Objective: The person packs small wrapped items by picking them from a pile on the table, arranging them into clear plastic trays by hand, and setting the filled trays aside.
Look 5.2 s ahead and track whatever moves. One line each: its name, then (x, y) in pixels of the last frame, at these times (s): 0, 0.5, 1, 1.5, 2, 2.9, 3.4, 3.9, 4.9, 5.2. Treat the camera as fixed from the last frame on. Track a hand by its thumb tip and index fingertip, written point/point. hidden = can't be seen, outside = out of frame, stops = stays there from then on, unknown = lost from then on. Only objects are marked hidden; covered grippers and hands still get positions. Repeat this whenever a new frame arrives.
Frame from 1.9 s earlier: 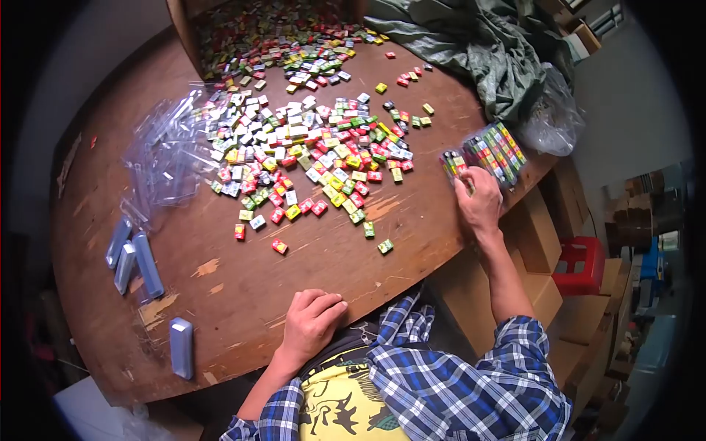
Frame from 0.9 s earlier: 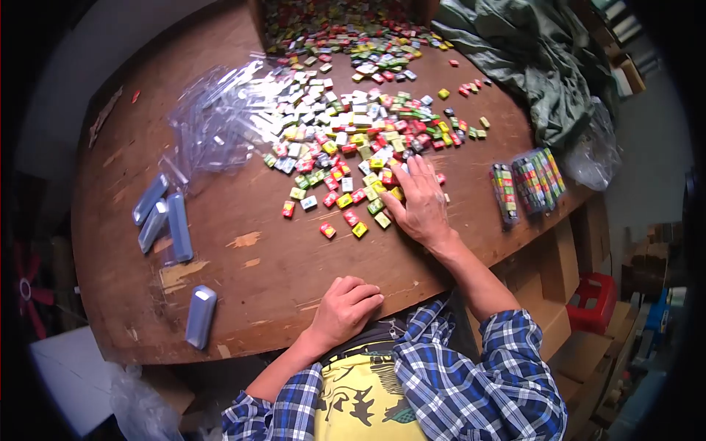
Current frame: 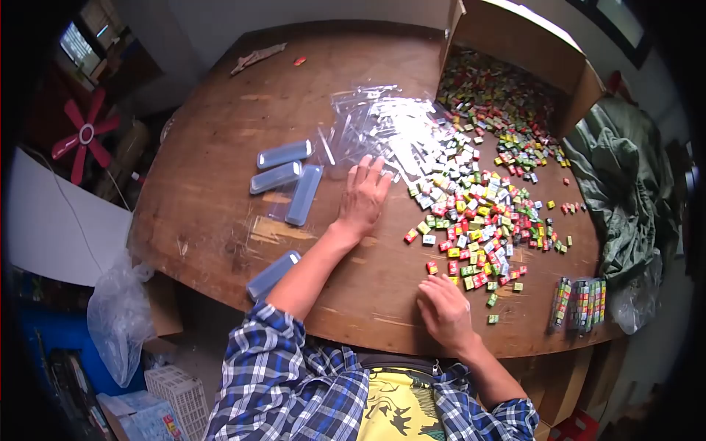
clear plastic tray: hidden (379, 188) (410, 320) (420, 308) (448, 318) stops
yellow wrapped item: (452, 282) (452, 282) (452, 282) (452, 282) (452, 282) (452, 282) (452, 282) (452, 282) (463, 297) (468, 293)
red wrapped item: hidden hidden (479, 280) (479, 280) (477, 293) (463, 303) stops
pale green wrapped item: hidden hidden (471, 282) (470, 282) (467, 302) (446, 322) (461, 309) stops
red wrapped item: hidden hidden (486, 277) (481, 286) (475, 296) (461, 315) stops
left hand: (379, 188)/(383, 177) (385, 197)/(384, 193) (423, 348)/(425, 340) (426, 347)/(421, 334) (428, 347)/(431, 338) stops
right hand: (422, 301)/(422, 285) (443, 305)/(446, 291) (442, 322)/(446, 312) (467, 289)/(481, 270) (468, 306)/(478, 283) (446, 333)/(449, 324) (461, 315)/(465, 309) (455, 313)/(459, 309) (464, 302)/(468, 298) (461, 287)/(464, 283)

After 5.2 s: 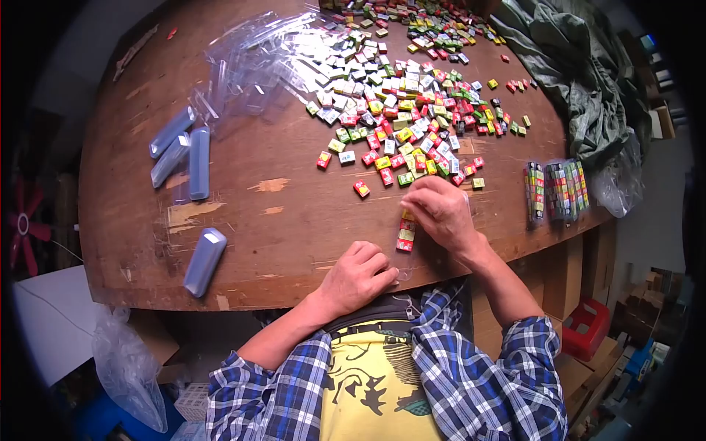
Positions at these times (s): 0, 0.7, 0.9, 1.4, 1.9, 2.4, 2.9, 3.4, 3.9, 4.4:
yellow wrapped item: hidden (383, 155) (410, 182) (403, 253) (410, 256) stops
white wrapped item: hidden hidden hidden hidden (459, 166) (442, 187) (411, 218) (408, 224) (407, 226) (409, 219)
left hand: (392, 282)/(394, 273) (390, 282)/(394, 273) (390, 282)/(394, 272) (390, 282)/(393, 271) (395, 285)/(396, 270) (400, 285)/(401, 245) stops
right hand: (405, 203)/(407, 196) (378, 157)/(385, 152) (410, 187)/(416, 181) (404, 257)/(410, 251) (457, 167)/(458, 163) (445, 197)/(446, 189) (416, 222)/(418, 214) (415, 226)/(416, 219) (414, 224)/(416, 216) (415, 231)/(419, 222)

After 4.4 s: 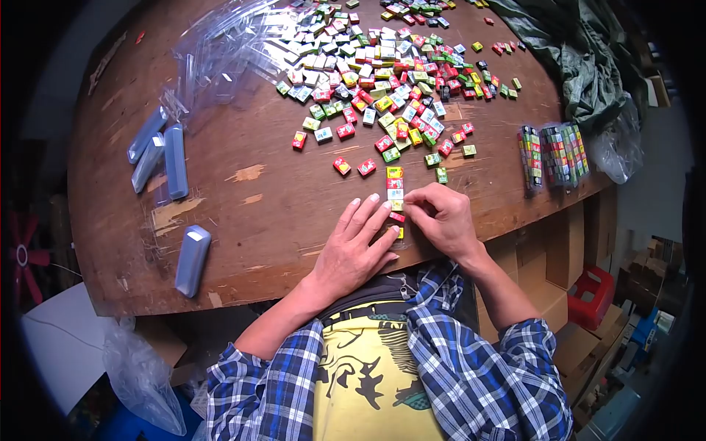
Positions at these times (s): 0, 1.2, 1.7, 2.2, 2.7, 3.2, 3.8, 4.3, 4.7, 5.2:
clear plastic tray: (396, 209) (395, 208) (396, 207) (396, 207) (400, 206) (447, 196) (536, 153) stops
yellow wrapped item: (394, 172) (394, 172) (394, 172) (394, 172) (385, 181) (455, 169) (542, 133) (540, 131) (542, 131) hidden
red wrapped item: (395, 183) (395, 183) (395, 183) (395, 183) (391, 191) (467, 180) (547, 142) (545, 139) hidden hidden
pale green wrapped item: (396, 205) (396, 205) (396, 205) (396, 205) (401, 209) (453, 200) (541, 158) (543, 158) hidden hidden
red wrapped item: (397, 217) (398, 228) (397, 227) (397, 229) hidden hidden (540, 167) hidden hidden hidden
yellow wrapped item: (399, 233) (399, 233) (399, 233) (399, 233) (435, 232) (469, 230) hidden hidden hidden hidden
white wrapped item: (395, 194) (395, 194) (395, 194) (395, 194) (396, 200) (444, 191) (538, 150) (540, 149) hidden hidden
dark wrapped item: hidden hidden (438, 105) (393, 217) hidden hidden hidden hidden hidden hidden
left hand: (393, 257)/(393, 227) (391, 253)/(390, 228) (393, 255)/(391, 231) (393, 254)/(389, 229) (392, 265)/(399, 249) (383, 253)/(392, 243) (388, 252)/(393, 243) unknown
right hand: (404, 206)/(407, 196) (432, 164)/(428, 155) (441, 114)/(442, 104) (403, 226)/(398, 219) (406, 218)/(416, 205) (450, 215)/(457, 209) (526, 166)/(550, 149) (528, 172)/(553, 152) (435, 205)/(435, 195) (391, 111)/(388, 106)

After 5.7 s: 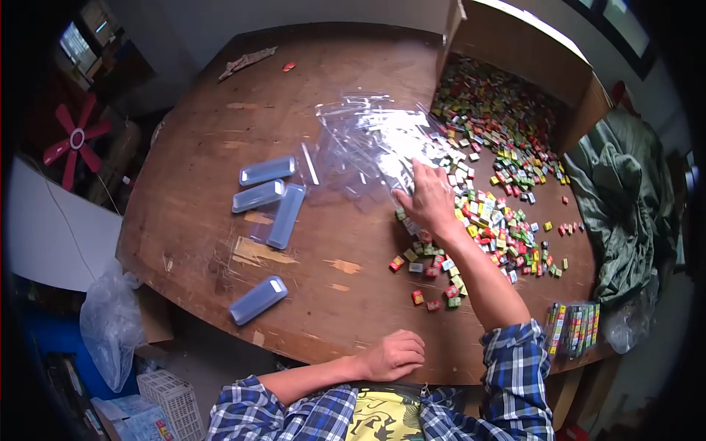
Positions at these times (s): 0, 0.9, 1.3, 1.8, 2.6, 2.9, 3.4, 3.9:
clear plastic tray: (404, 176) (424, 198) (449, 311) (442, 326) (442, 334) stops
pale green wrapped item: hidden hidden (450, 322) (443, 339) (442, 346) (442, 349) (436, 348) (451, 331)
left hand: (417, 366)/(421, 361) (417, 366)/(421, 361) (423, 357)/(428, 348) (423, 355)/(430, 348) (425, 353)/(436, 335) (422, 356)/(431, 339) (423, 355)/(436, 334) (423, 357)/(429, 346)
right hand: (399, 186)/(411, 157) (427, 203)/(437, 190) (451, 314)/(452, 314) (446, 329)/(450, 331) (438, 346)/(440, 338) (439, 348)/(442, 340) (433, 354)/(437, 344) (447, 336)/(451, 329)

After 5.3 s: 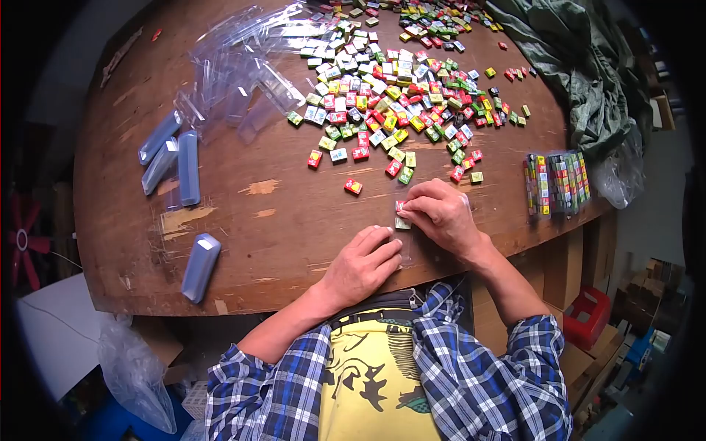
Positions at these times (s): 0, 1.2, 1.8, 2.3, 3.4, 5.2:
red and yellow wrapped item: (353, 186) (401, 233) stops
green wrapped item: (405, 175) (405, 175) (405, 175) (405, 175) (395, 207) (397, 204)
left hand: (394, 268)/(396, 256) (396, 267)/(395, 254) (429, 300)/(445, 277) (370, 278)/(355, 266) (393, 280)/(396, 270) (388, 272)/(388, 267)
right hand: (403, 212)/(408, 206) (408, 237)/(409, 231) (438, 179)/(438, 171) (427, 178)/(419, 170) (401, 214)/(405, 210) (446, 124)/(445, 111)

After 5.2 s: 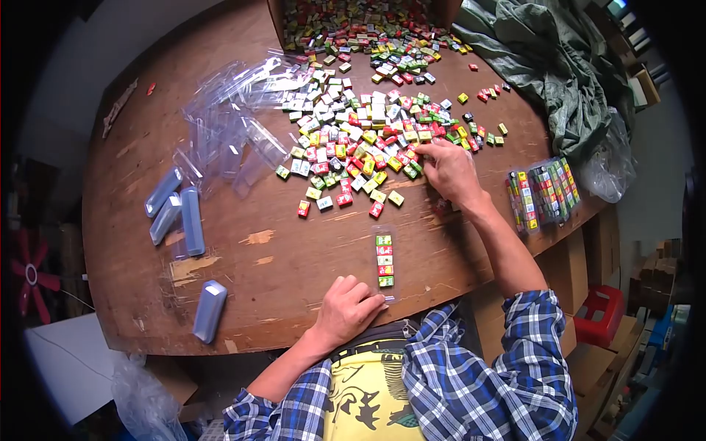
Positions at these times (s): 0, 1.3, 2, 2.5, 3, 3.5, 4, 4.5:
clear plastic tray: (385, 263) (384, 262) (383, 262) (383, 261) (386, 257) (448, 238) (533, 199) (532, 200)
red wrapped item: (384, 250) (384, 250) (384, 250) (384, 250) (378, 251) (452, 234) hidden hidden
green wrapped item: (384, 240) (384, 240) (384, 240) (384, 240) (379, 239) (434, 224) hidden hidden
green wrapped item: (386, 281) (386, 281) (386, 281) (386, 281) (397, 274) (457, 256) hidden hidden
black wrapped item: hidden (382, 230) (381, 233) (381, 233) (373, 231) (431, 215) hidden hidden
left hand: (381, 305)/(380, 300) (384, 304)/(381, 296) (384, 305)/(379, 298) (383, 305)/(376, 301) (387, 321)/(392, 310) (383, 316)/(391, 308) stops
right hand: (422, 158)/(421, 146) (385, 235)/(385, 225) (395, 267)/(394, 257) (392, 292)/(392, 285) (395, 271)/(407, 263) (446, 252)/(453, 242) (527, 206)/(535, 197) (451, 226)/(451, 206)

